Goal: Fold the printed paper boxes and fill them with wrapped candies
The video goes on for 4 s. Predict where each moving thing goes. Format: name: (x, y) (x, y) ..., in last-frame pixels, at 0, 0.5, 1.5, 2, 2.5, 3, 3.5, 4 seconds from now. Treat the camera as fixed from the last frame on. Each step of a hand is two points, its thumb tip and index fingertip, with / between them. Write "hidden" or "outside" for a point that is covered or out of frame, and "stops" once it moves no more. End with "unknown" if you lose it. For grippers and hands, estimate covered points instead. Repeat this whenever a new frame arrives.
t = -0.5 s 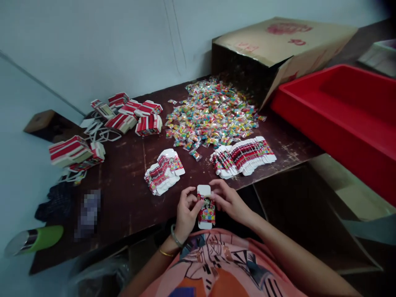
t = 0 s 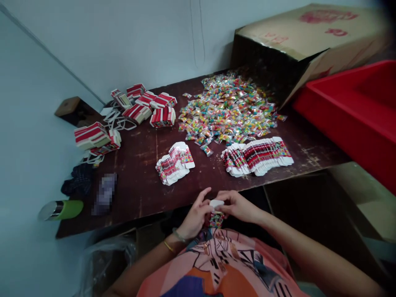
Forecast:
colorful printed paper box: (216, 217) (211, 217) (202, 193) (202, 199) (199, 197) (202, 192) (271, 205) hidden
wrapped candy: (207, 150) (207, 150) (206, 181) hidden hidden hidden hidden hidden
left hand: (214, 207)/(214, 190) (213, 215)/(211, 190) (210, 201)/(208, 188) (201, 189)/(211, 192) (197, 187)/(208, 191) (201, 188)/(208, 185) (207, 188)/(211, 182) (183, 186)/(190, 184)
right hand: (215, 212)/(214, 211) (214, 215)/(205, 211) (209, 180)/(208, 180) (213, 193)/(208, 189) (208, 192)/(203, 189) (207, 186)/(198, 182) (255, 192)/(250, 190) (190, 167)/(186, 165)

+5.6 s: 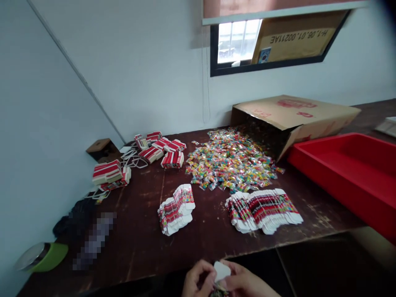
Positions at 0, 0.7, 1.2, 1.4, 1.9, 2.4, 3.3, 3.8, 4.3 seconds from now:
colorful printed paper box: (219, 285) (212, 289) (181, 275) (199, 251) (192, 238) (201, 246) (208, 247) (208, 251) (220, 261)
wrapped candy: hidden hidden hidden (207, 190) (209, 249) hidden hidden hidden hidden
left hand: (213, 275)/(214, 263) (211, 288)/(212, 252) (182, 285)/(187, 271) (202, 259)/(204, 249) (189, 228)/(199, 236) (197, 233)/(208, 242) (206, 248)/(213, 242) (210, 251)/(216, 241) (221, 251)/(228, 243)
right hand: (223, 285)/(221, 275) (212, 280)/(205, 282) (204, 228)/(204, 212) (205, 206)/(207, 192) (215, 266)/(206, 259) (209, 232)/(205, 233) (211, 245)/(203, 241) (211, 238)/(207, 236) (230, 249)/(224, 244)

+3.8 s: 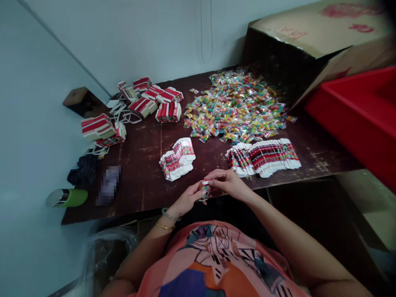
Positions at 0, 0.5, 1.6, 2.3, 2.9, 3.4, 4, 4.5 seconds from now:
colorful printed paper box: (205, 191) (217, 198) hidden hidden hidden hidden hidden hidden
colorful printed paper box: hidden hidden (194, 161) (203, 203) (207, 195) (213, 193) (226, 209) (220, 214)
left hand: (207, 191)/(213, 184) (218, 191)/(224, 185) (183, 177)/(188, 176) (211, 199)/(210, 197) (216, 199)/(210, 192) (223, 200)/(217, 190) (219, 205)/(224, 197) (222, 207)/(229, 195)
right hand: (208, 182)/(204, 180) (226, 188)/(220, 186) (195, 172)/(195, 165) (204, 191)/(203, 185) (209, 190)/(210, 184) unknown

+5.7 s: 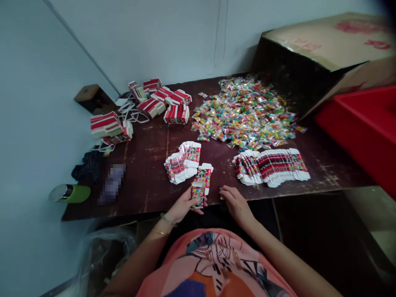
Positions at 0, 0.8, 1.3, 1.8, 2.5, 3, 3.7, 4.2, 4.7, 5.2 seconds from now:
colorful printed paper box: (197, 196) (212, 200) (218, 201) (211, 204) hidden hidden hidden hidden hidden hidden
colorful printed paper box: (204, 176) (204, 176) (204, 176) (204, 176) (201, 178) (197, 188) (216, 213) (221, 216) (217, 223) (216, 221)
left hand: (202, 200)/(203, 191) (218, 199)/(220, 198) (217, 199)/(221, 197) (215, 201)/(219, 195) (189, 186)/(191, 185) (200, 193)/(206, 188) (225, 219)/(224, 219) (222, 209)/(216, 199) (222, 213)/(222, 197) (219, 220)/(220, 198)
right hand: (225, 195)/(217, 190) (221, 195)/(214, 196) (219, 200)/(216, 192) (218, 199)/(210, 191) (203, 187)/(202, 174) (203, 204)/(197, 197) (217, 210)/(222, 210) (232, 205)/(231, 205) (223, 213)/(220, 215) (221, 220)/(212, 213)

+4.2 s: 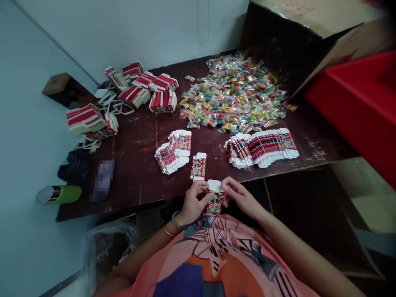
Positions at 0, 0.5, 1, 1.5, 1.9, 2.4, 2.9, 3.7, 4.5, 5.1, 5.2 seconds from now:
colorful printed paper box: (214, 200) (211, 207) (210, 206) (190, 209) (203, 187) (199, 179) (199, 184) (205, 186) hidden hidden hidden
colorful printed paper box: (199, 167) (199, 167) (199, 167) (199, 167) (199, 167) (199, 167) (199, 167) (199, 167) (189, 174) (199, 207) (199, 208)
left hand: (213, 194)/(208, 185) (214, 198)/(214, 183) (212, 205)/(212, 184) (188, 215)/(194, 209) (205, 189)/(207, 182) (204, 179)/(204, 174) (193, 175)/(205, 181) (206, 186)/(211, 180) (183, 187)/(185, 200) (216, 201)/(214, 200) (217, 201)/(214, 199)
right hand: (223, 189)/(223, 190) (215, 197)/(212, 200) (214, 204)/(205, 199) (212, 143)/(216, 134) (219, 138)/(221, 128) (212, 159)/(212, 163) (208, 175)/(206, 173) (208, 179)/(201, 176) (200, 197)/(191, 189) (212, 191)/(210, 190) (210, 194)/(211, 193)

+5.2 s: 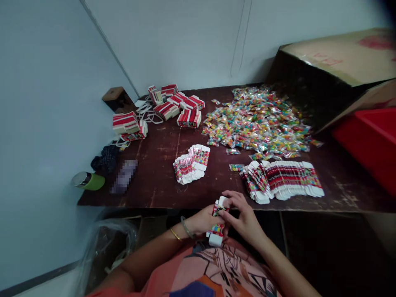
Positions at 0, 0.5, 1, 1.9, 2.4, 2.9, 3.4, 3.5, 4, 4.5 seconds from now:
colorful printed paper box: (218, 222) (224, 217) (225, 221) (221, 226) (221, 225) (220, 224) (198, 205) (196, 197) (223, 203) (223, 208)
blue-green wrapped candy: (236, 167) (236, 167) (236, 167) (236, 167) (236, 167) (236, 167) (226, 192) (224, 197) (224, 192) hidden
left hand: (231, 222)/(227, 219) (236, 220)/(229, 215) (221, 218)/(223, 209) (216, 216)/(217, 198) (213, 213)/(215, 199) (218, 220)/(218, 201) (193, 214)/(197, 206) (196, 205)/(200, 196) (225, 214)/(225, 199) (219, 206)/(225, 205)
right hand: (224, 212)/(225, 212) (229, 212)/(226, 216) (233, 215)/(227, 216) (221, 215)/(216, 215) (217, 214)/(214, 212) (221, 224)/(213, 218) (213, 203)/(214, 188) (218, 216)/(213, 204) (229, 190)/(228, 190) (225, 206)/(223, 199)

